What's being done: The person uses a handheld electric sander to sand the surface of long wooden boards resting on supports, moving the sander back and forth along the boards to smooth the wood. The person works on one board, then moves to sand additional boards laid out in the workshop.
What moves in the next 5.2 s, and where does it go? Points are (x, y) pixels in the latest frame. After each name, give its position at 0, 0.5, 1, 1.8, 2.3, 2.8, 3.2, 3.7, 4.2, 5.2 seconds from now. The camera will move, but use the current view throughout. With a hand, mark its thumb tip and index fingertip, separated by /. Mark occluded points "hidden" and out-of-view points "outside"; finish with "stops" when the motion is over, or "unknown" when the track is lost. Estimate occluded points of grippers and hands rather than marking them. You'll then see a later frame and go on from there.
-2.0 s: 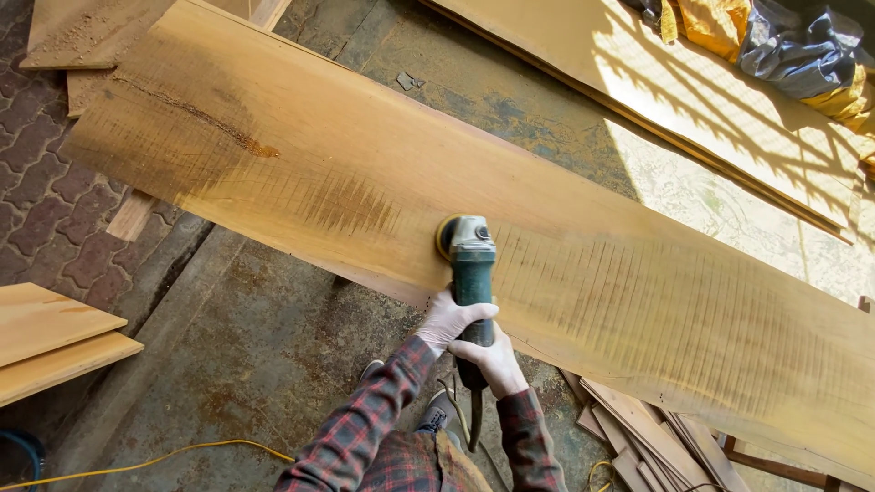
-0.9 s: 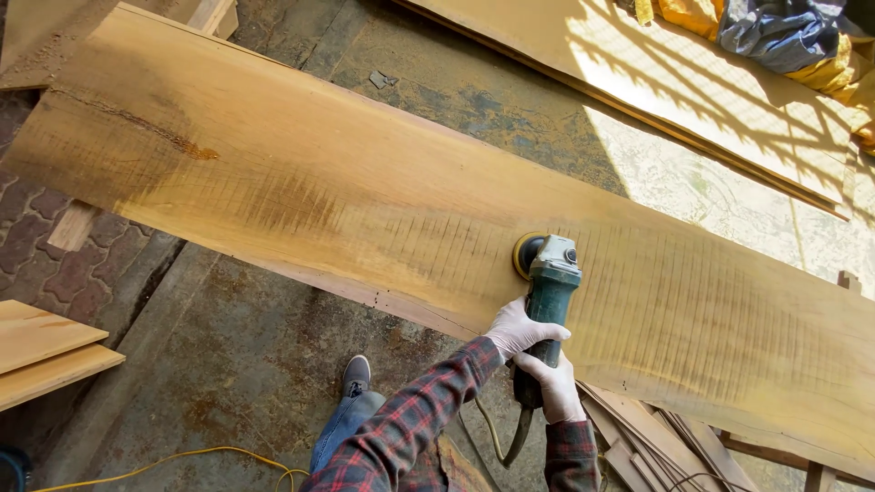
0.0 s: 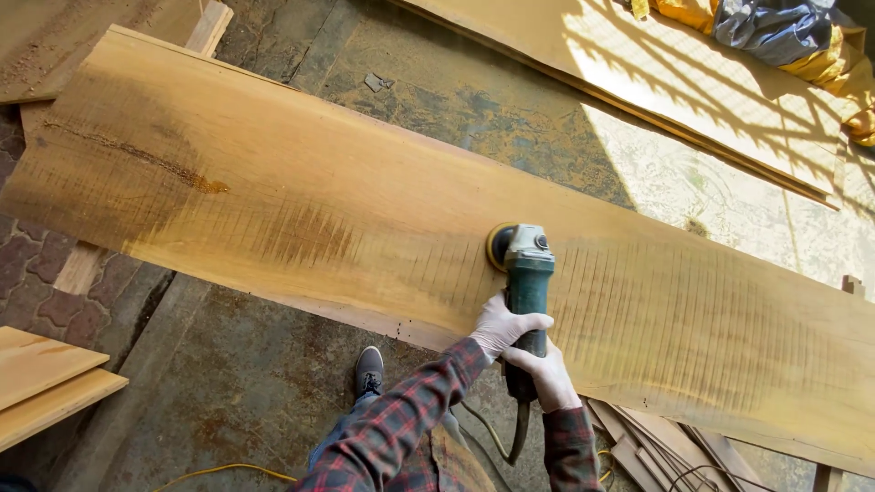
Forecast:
green and silver electric disc sander: (526, 287) (432, 291) (525, 316) (484, 316) (496, 352) (630, 412) (526, 389) (633, 435) (501, 383) (569, 435)
left hand: (545, 316)/(532, 301) (456, 320)/(450, 304) (547, 353)/(534, 334) (503, 350)/(495, 334) (518, 381)/(505, 365) (657, 457)/(636, 427) (556, 426)/(541, 408) (656, 484)/(628, 445) (527, 426)/(516, 403) (584, 485)/(566, 447)
right hand: (508, 351)/(510, 347) (427, 364)/(436, 345) (504, 386)/(509, 373) (468, 394)/(481, 366) (495, 441)/(504, 397) (591, 478)/(592, 455) (517, 474)/(525, 430) outside/(587, 477) (483, 471)/(493, 435) outside/(534, 484)

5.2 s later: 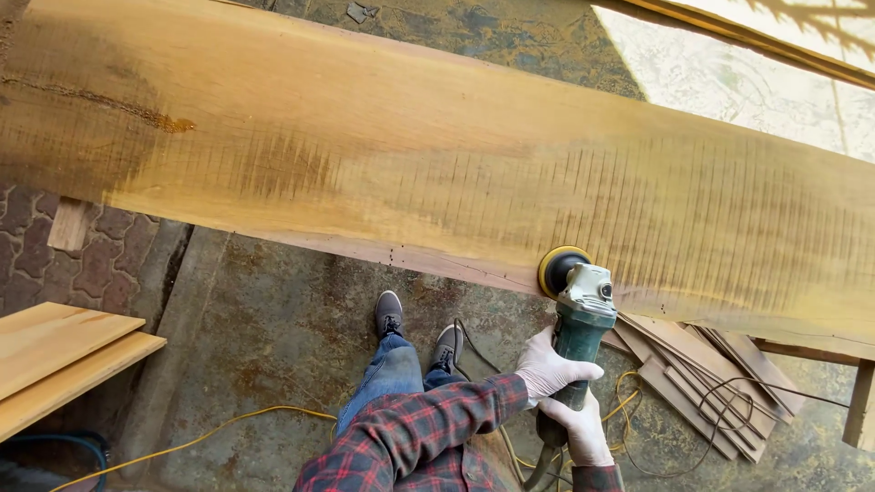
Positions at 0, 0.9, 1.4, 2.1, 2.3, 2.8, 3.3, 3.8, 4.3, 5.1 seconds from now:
green and silver electric disc sander: (580, 329) (436, 263) (286, 201) (417, 227) (348, 210) (375, 215) (312, 186) (437, 209) (315, 200) (414, 230)
left hand: (594, 370)/(576, 340) (458, 292)/(451, 280) (310, 219)/(311, 217) (423, 260)/(422, 247) (358, 240)/(360, 232) (385, 242)/(386, 241) (327, 207)/(330, 208) (438, 239)/(443, 230) (326, 227)/(330, 222) (416, 261)/(419, 245)
right hand: (543, 399)/(547, 380) (428, 337)/(439, 323) (282, 273)/(306, 257) (383, 292)/(393, 288) (318, 279)/(339, 267) (345, 271)/(362, 267) (297, 240)/(316, 238) (403, 251)/(408, 253) (294, 254)/(311, 248) (394, 285)/(401, 279)

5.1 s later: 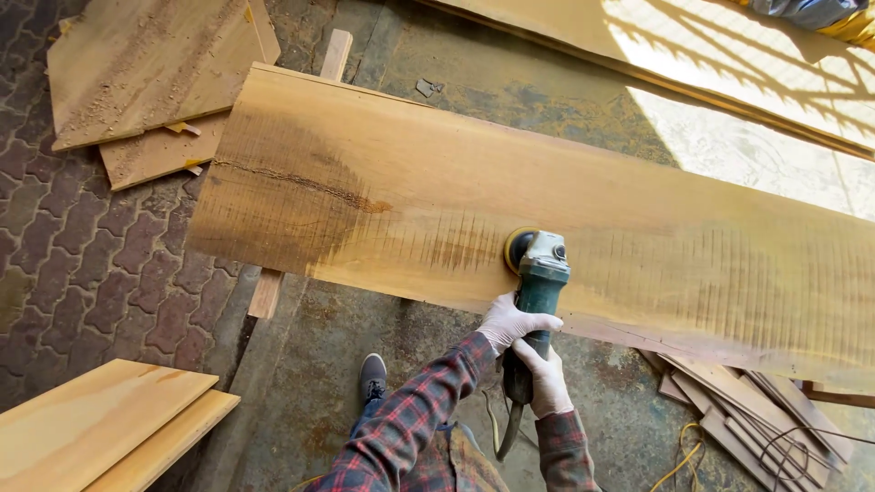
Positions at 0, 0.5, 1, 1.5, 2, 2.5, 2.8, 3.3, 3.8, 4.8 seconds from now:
green and silver electric disc sander: (539, 291) (411, 279) (532, 299) (446, 293) (547, 299) (438, 265) (505, 274) (470, 250) (573, 279) (481, 278)
left hand: (556, 323)/(543, 305) (435, 301)/(428, 293) (548, 330)/(532, 312) (472, 318)/(464, 309) (563, 331)/(546, 312) (464, 284)/(454, 278) (526, 299)/(514, 288) (494, 273)/(485, 272) (590, 307)/(569, 290) (504, 304)/(493, 294)
right hand: (521, 343)/(518, 336) (411, 336)/(415, 324) (512, 350)/(506, 351) (444, 352)/(447, 341) (528, 347)/(522, 346) (442, 321)/(443, 312) (494, 331)/(490, 334) (466, 304)/(464, 303) (556, 321)/(544, 327) (475, 336)/(475, 333)

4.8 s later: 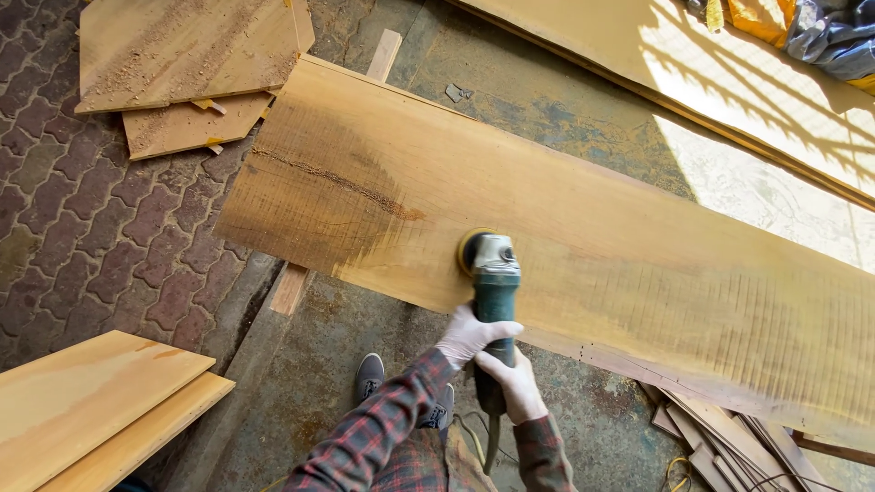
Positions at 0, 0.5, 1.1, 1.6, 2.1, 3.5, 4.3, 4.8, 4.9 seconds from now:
green and silver electric disc sander: (494, 297) (533, 310) (475, 302) (546, 341) (453, 333) (571, 299) (534, 289) (627, 317) (620, 313)
left hand: (516, 327)/(504, 314) (551, 347)/(538, 328) (496, 333)/(486, 322) (564, 384)/(550, 358) (477, 363)/(473, 351) (591, 327)/(577, 318) (560, 319)/(547, 310) (644, 349)/(618, 331) (641, 347)/(618, 327)
right hand: (482, 355)/(481, 351) (515, 366)/(510, 361) (462, 365)/(463, 355) (523, 397)/(519, 389) (444, 397)/(450, 378) (557, 348)/(546, 347) (520, 346)/(516, 337) (607, 359)/(584, 363) (598, 355)/(580, 360)

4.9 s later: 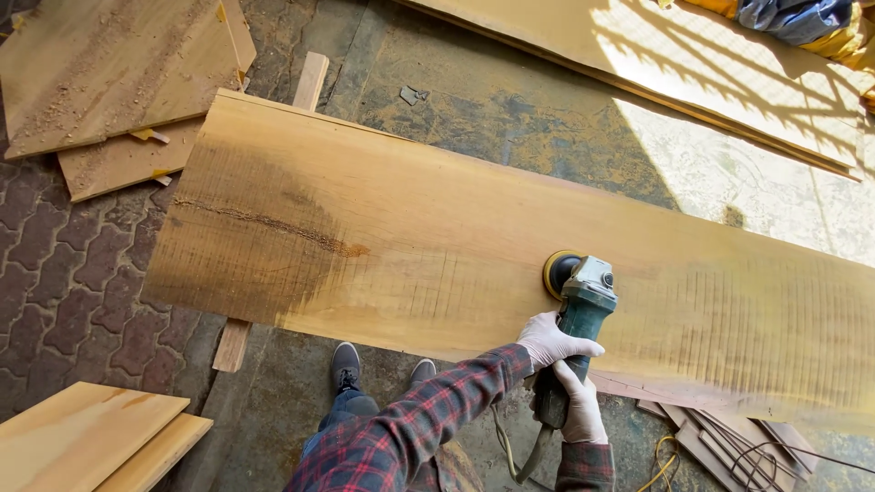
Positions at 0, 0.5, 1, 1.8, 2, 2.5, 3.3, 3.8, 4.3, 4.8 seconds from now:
green and silver electric disc sander: (580, 316) (441, 282) (478, 279) (517, 300) (454, 300) (472, 301) (438, 328) (556, 343) (617, 351) (574, 345)
left hand: (598, 351)/(579, 330) (464, 305)/(455, 298) (501, 303)/(491, 298) (536, 331)/(525, 317) (476, 325)/(469, 315) (493, 330)/(483, 315) (467, 355)/(460, 346) (575, 372)/(559, 355) (638, 390)/(616, 367) (591, 380)/(578, 360)
right hand: (561, 361)/(546, 366) (442, 338)/(444, 336) (477, 333)/(474, 337) (509, 353)/(498, 359) (455, 357)/(453, 355) (468, 363)/(466, 360) (439, 390)/(442, 371) (539, 397)/(535, 387) (596, 400)/(583, 396) (556, 396)/(541, 401)

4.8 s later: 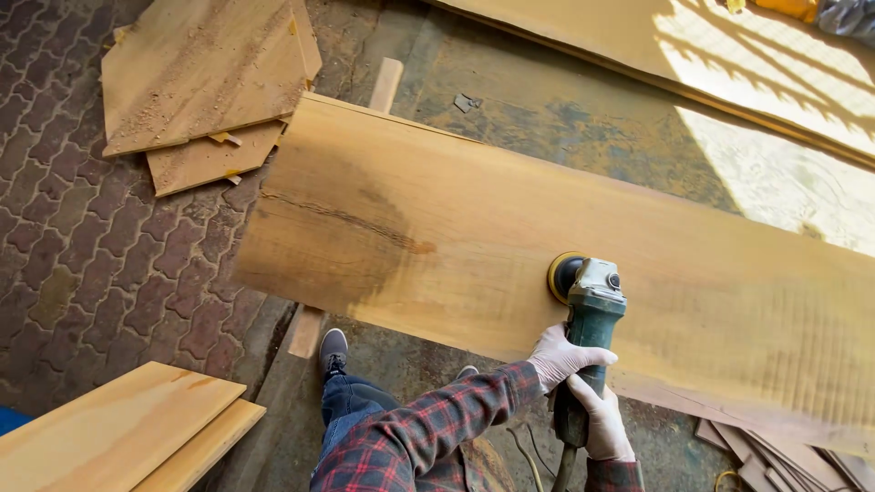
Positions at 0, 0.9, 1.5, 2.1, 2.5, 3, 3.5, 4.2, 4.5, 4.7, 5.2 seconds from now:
green and silver electric disc sander: (591, 324) (336, 260) (409, 274) (347, 268) (464, 305) (429, 299) (460, 302) (352, 268) (329, 263) (333, 259) (378, 264)
left hand: (609, 358)/(596, 339) (354, 276)/(354, 277) (422, 298)/(420, 295) (365, 287)/(365, 284) (473, 332)/(471, 320) (440, 326)/(440, 320) (467, 331)/(465, 315) (369, 286)/(369, 283) (347, 280)/(348, 275) (349, 279)/(353, 275) (391, 286)/(394, 281)
right hand: (574, 376)/(559, 382) (336, 316)/(348, 314) (401, 327)/(404, 330) (344, 325)/(354, 325) (445, 352)/(441, 359) (414, 355)/(416, 354) (441, 348)/(437, 352) (348, 323)/(357, 325) (331, 317)/(341, 320) (330, 315)/(341, 315) (373, 321)/(376, 328)

